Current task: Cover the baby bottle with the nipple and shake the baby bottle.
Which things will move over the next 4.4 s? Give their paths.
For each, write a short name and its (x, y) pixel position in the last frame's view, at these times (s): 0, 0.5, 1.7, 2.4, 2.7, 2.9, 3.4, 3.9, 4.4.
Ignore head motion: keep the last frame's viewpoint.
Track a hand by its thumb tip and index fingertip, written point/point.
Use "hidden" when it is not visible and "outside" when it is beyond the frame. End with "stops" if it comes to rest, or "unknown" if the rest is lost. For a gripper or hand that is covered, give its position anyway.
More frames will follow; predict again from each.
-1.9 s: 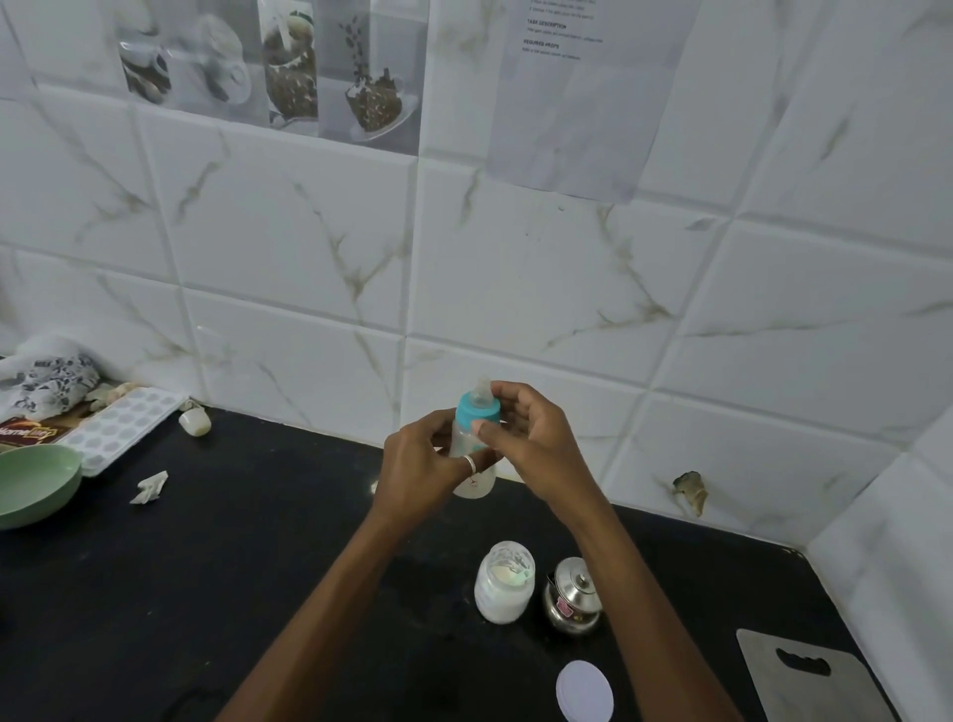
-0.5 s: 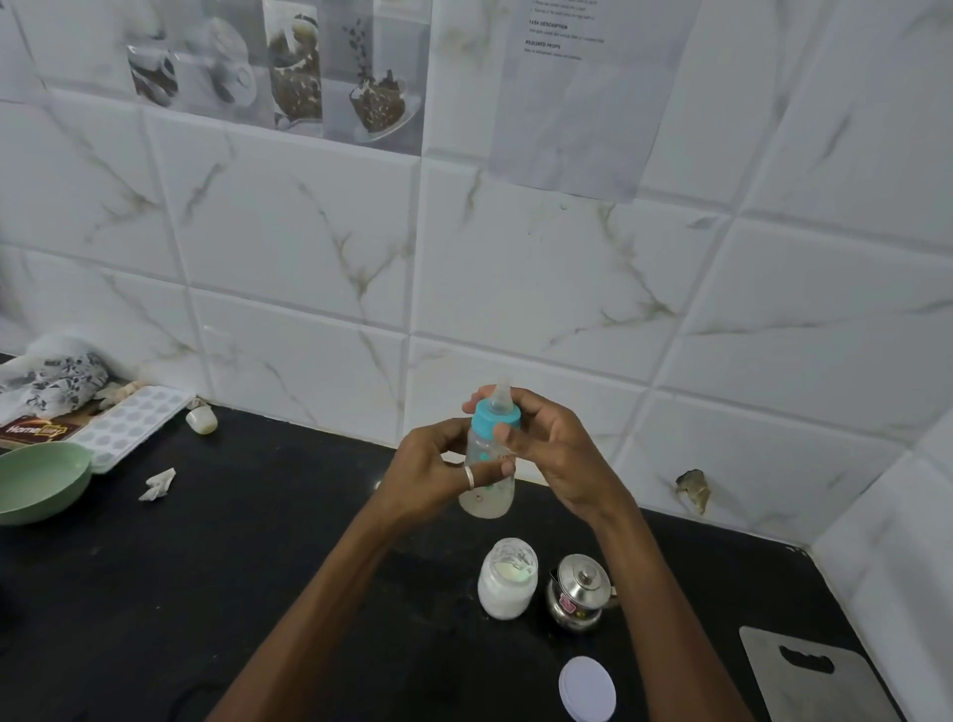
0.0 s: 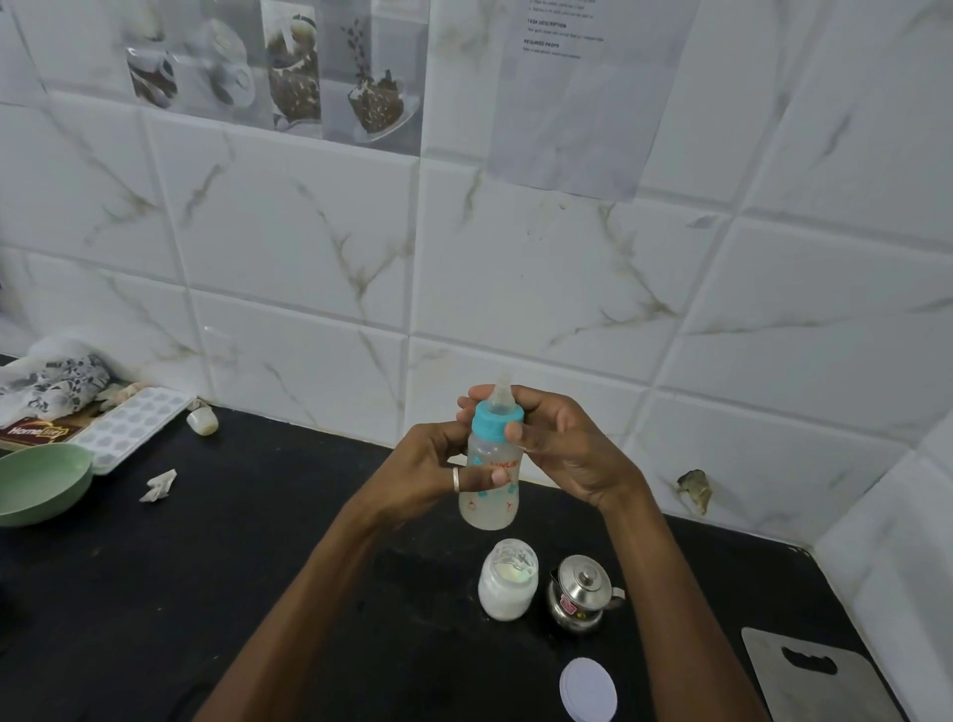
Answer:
baby bottle with blue collar and nipple: (493, 460) (485, 437) (482, 440) (477, 439) (481, 438) (484, 441) (488, 437) (500, 427) (530, 432)
left hand: (503, 467)/(507, 440) (505, 446)/(488, 413) (495, 451)/(480, 412) (500, 447)/(481, 411) (497, 446)/(482, 408) (507, 449)/(492, 417) (495, 448)/(493, 418) (503, 444)/(497, 399) (528, 452)/(523, 401)
right hand: (493, 414)/(475, 390) (475, 414)/(488, 383) (467, 412)/(492, 382) (491, 411)/(486, 378) (473, 407)/(493, 381) (483, 412)/(487, 377) (481, 411)/(502, 382) (482, 413)/(513, 378) (504, 422)/(525, 402)

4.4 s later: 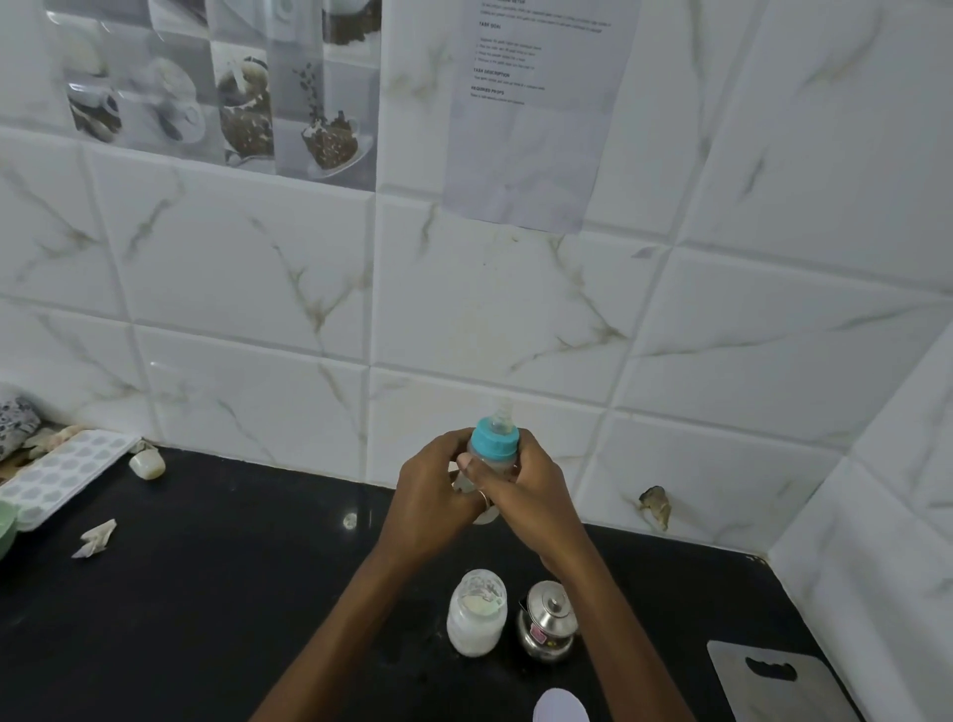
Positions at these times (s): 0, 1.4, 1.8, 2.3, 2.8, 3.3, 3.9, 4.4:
baby bottle with blue collar and nipple: (490, 462) (626, 392) (585, 392) (557, 395) (526, 386) (545, 362) (510, 377) (537, 368)
left hand: (489, 481)/(483, 430) (483, 395)/(457, 374) (465, 392)/(444, 367) (452, 419)/(431, 391) (445, 410)/(425, 381) (446, 396)/(424, 368) (446, 394)/(427, 364) (443, 389)/(424, 360)
right hand: (463, 453)/(484, 431) (649, 361)/(627, 359) (609, 367)/(588, 360) (580, 372)/(567, 361) (547, 359)/(541, 353) (567, 333)/(555, 335) (530, 351)/(523, 353) (554, 349)/(544, 349)

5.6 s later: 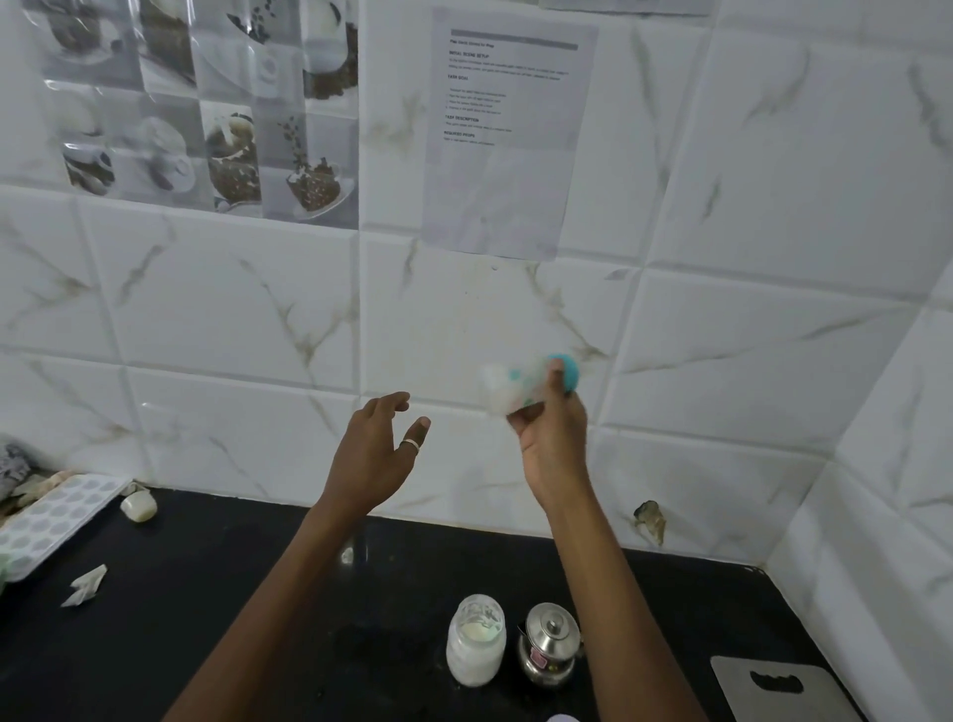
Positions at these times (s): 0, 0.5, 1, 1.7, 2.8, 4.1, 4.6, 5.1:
baby bottle with blue collar and nipple: (530, 383) (499, 389) (523, 386) (540, 384) (519, 390) (538, 382) (542, 376) (512, 381)
left hand: (421, 420)/(403, 394) (420, 419)/(402, 392) (423, 420)/(404, 393) (423, 420)/(404, 391) (418, 415)/(400, 387) (426, 404)/(407, 375) stops
right hand: (552, 365)/(536, 361) (518, 365)/(511, 366) (543, 365)/(530, 361) (559, 364)/(545, 360) (541, 366)/(527, 362) (553, 363)/(547, 360) (568, 357)/(550, 351) (535, 353)/(528, 350)

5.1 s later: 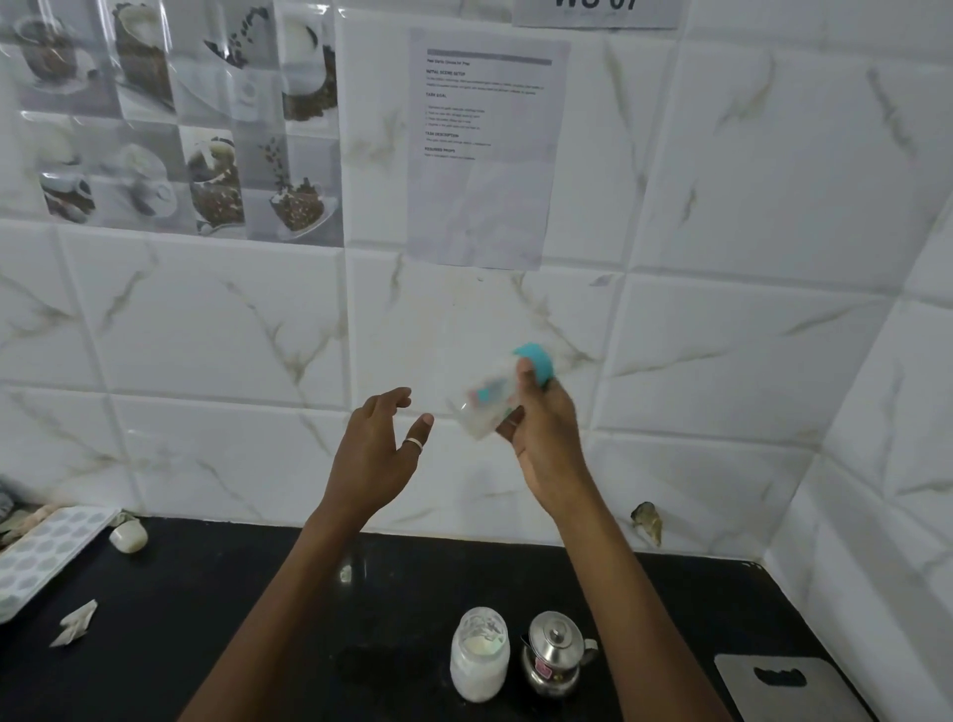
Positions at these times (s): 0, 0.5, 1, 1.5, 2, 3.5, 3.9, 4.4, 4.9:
baby bottle with blue collar and nipple: (503, 392) (552, 377) (491, 407) (540, 381) (511, 400) (579, 375) (586, 376) (570, 375) (504, 411)
right hand: (524, 363)/(518, 360) (567, 363)/(550, 355) (513, 379)/(506, 370) (558, 363)/(537, 355) (533, 375)/(516, 370) (602, 364)/(579, 351) (608, 366)/(582, 352) (590, 362)/(567, 355) (529, 383)/(518, 376)

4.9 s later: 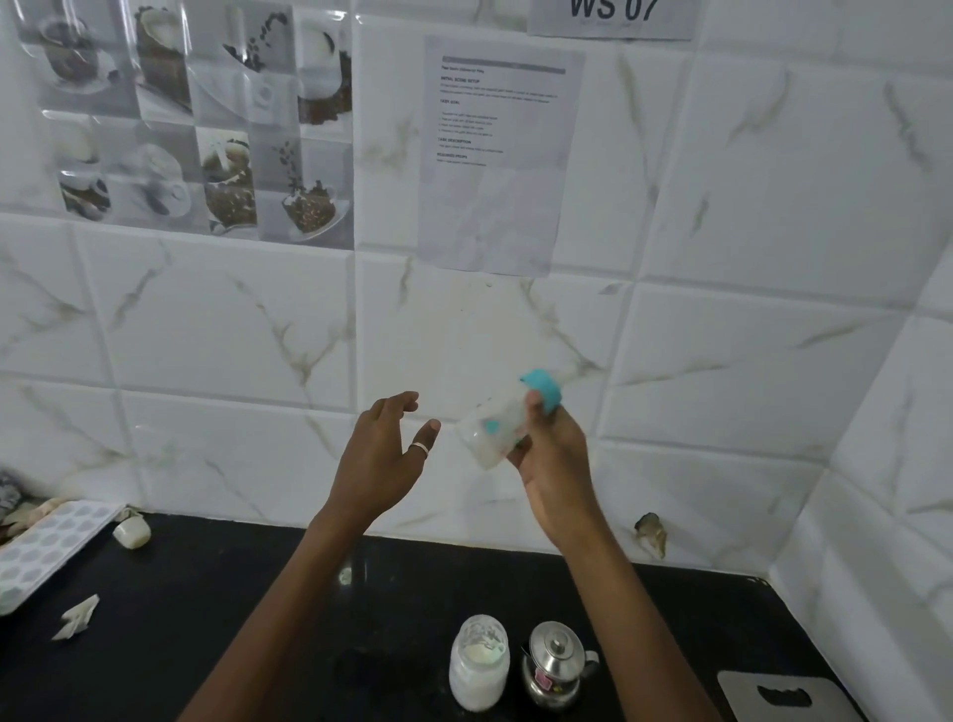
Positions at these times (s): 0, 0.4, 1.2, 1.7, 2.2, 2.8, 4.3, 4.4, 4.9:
baby bottle with blue collar and nipple: (511, 418) (518, 420) (519, 424) (573, 406) (582, 395) (552, 403) (566, 403) (603, 388) (539, 409)
right hand: (536, 390)/(526, 383) (540, 384)/(529, 386) (543, 396)/(530, 389) (604, 390)/(580, 378) (606, 382)/(582, 371) (581, 385)/(564, 372) (596, 387)/(577, 374) (629, 378)/(604, 364) (561, 385)/(548, 374)

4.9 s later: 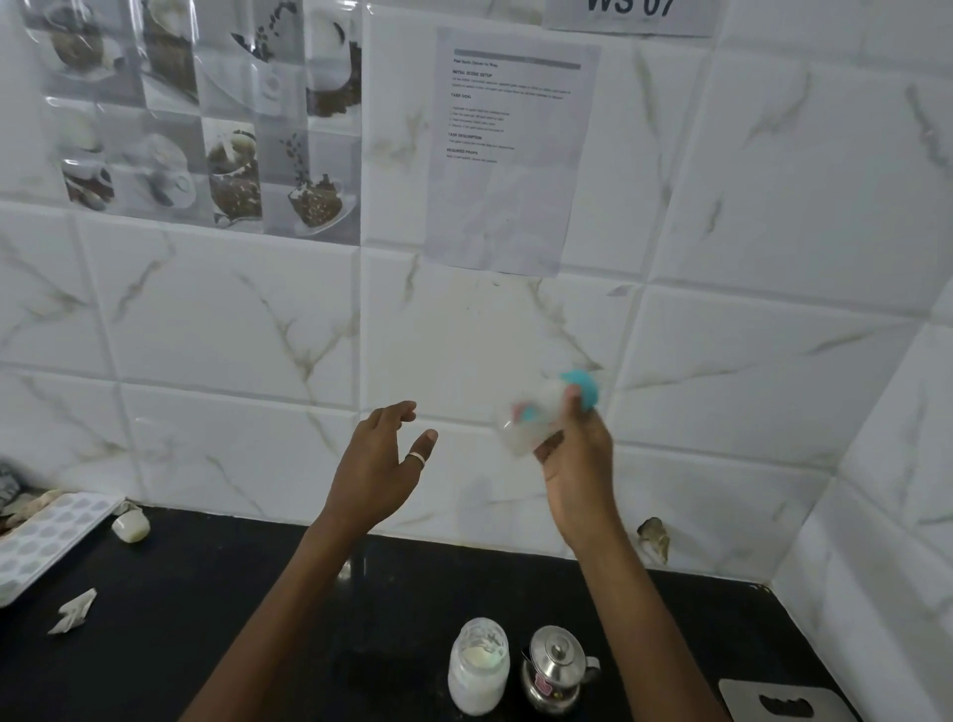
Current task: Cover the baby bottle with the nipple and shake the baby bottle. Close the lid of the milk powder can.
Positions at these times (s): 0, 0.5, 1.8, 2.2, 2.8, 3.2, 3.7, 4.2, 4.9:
baby bottle with blue collar and nipple: (546, 412) (505, 442) (400, 637) (401, 649) stops
round pale lavender lid: hidden hidden outside outside outside outside outside outside (479, 642)
left hand: (429, 431)/(409, 401) (440, 434)/(424, 405) (391, 660)/(398, 612) (390, 671)/(398, 625) outside/(389, 710) outside outside outside (502, 707)/(451, 629)
right hand: (571, 389)/(556, 377) (502, 422)/(518, 402) (382, 650)/(401, 610) (387, 665)/(403, 624) outside/(431, 701) outside outside outside/(547, 721) (479, 668)/(469, 611)

